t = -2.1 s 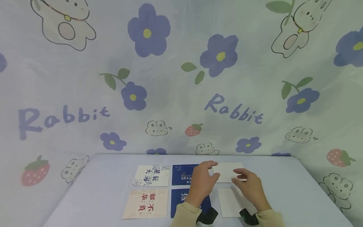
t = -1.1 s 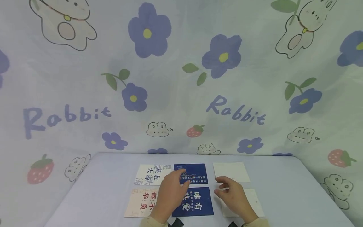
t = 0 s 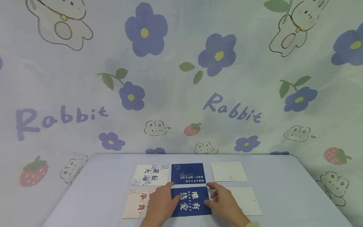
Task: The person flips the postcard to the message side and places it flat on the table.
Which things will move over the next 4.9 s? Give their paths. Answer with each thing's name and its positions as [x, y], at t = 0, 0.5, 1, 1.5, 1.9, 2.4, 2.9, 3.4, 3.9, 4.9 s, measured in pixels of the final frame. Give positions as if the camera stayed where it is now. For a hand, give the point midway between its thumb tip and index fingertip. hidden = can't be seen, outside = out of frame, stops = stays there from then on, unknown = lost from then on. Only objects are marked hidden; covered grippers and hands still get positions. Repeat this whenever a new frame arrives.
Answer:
blue postcard with large white characters: [191, 201] [190, 201] [190, 200] [190, 199] [189, 197] [189, 195] [190, 192] [189, 191] stops
left hand: [170, 192] [170, 193] [171, 194] [171, 192] [169, 191] [166, 188] [165, 185] stops
right hand: [200, 195] [199, 197] [199, 198] [199, 196] [200, 194] [202, 193] [204, 188] stops

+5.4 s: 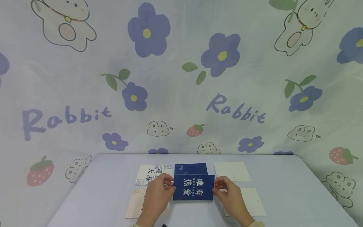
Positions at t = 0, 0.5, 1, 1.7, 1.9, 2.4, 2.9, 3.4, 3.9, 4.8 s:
blue postcard with large white characters: [193, 187] [194, 186] [195, 186] [195, 185] [195, 185] [195, 186] [195, 186] [195, 190] [195, 191] [194, 198]
left hand: [168, 186] [168, 187] [169, 188] [169, 190] [169, 191] [169, 192] [169, 190] [170, 190] [169, 190] [169, 194]
right hand: [208, 188] [208, 188] [209, 185] [209, 184] [209, 184] [210, 182] [209, 184] [209, 187] [209, 189] [207, 196]

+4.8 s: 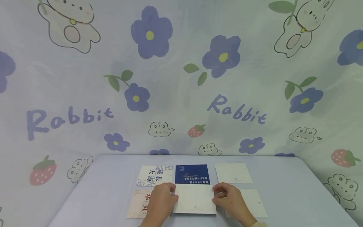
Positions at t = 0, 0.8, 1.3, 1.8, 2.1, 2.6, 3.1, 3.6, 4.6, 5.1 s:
left hand: [170, 194] [173, 199] [174, 200] [173, 201] [173, 201] [172, 195] [173, 186] [171, 175] [176, 171] [177, 172]
right hand: [208, 197] [207, 202] [207, 202] [207, 204] [206, 203] [206, 198] [206, 188] [203, 177] [199, 170] [196, 172]

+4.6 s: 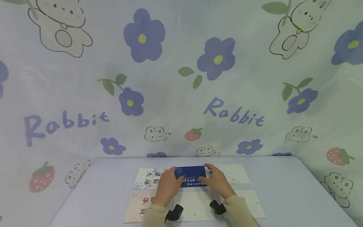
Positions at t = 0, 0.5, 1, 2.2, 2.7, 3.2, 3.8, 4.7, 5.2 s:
blue postcard with small text and gold script: [191, 177] [190, 177] [190, 174] [189, 170] [189, 168] [190, 166] stops
left hand: [173, 174] [174, 175] [175, 173] [169, 168] [165, 166] [167, 167] [167, 167] [166, 166] [165, 165]
right hand: [196, 172] [193, 175] [195, 172] [200, 169] [200, 169] [202, 167] [202, 167] [202, 165] [203, 164]

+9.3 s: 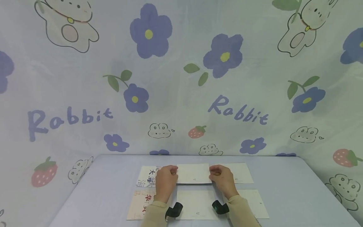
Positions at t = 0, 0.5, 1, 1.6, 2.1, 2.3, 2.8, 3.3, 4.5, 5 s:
left hand: [170, 173] [171, 175] [172, 175] [172, 173] [168, 167] [167, 167] [160, 164] [151, 164] [137, 168] [137, 169]
right hand: [205, 174] [204, 177] [204, 178] [204, 177] [199, 176] [195, 177] [189, 177] [180, 174] [164, 169] [162, 170]

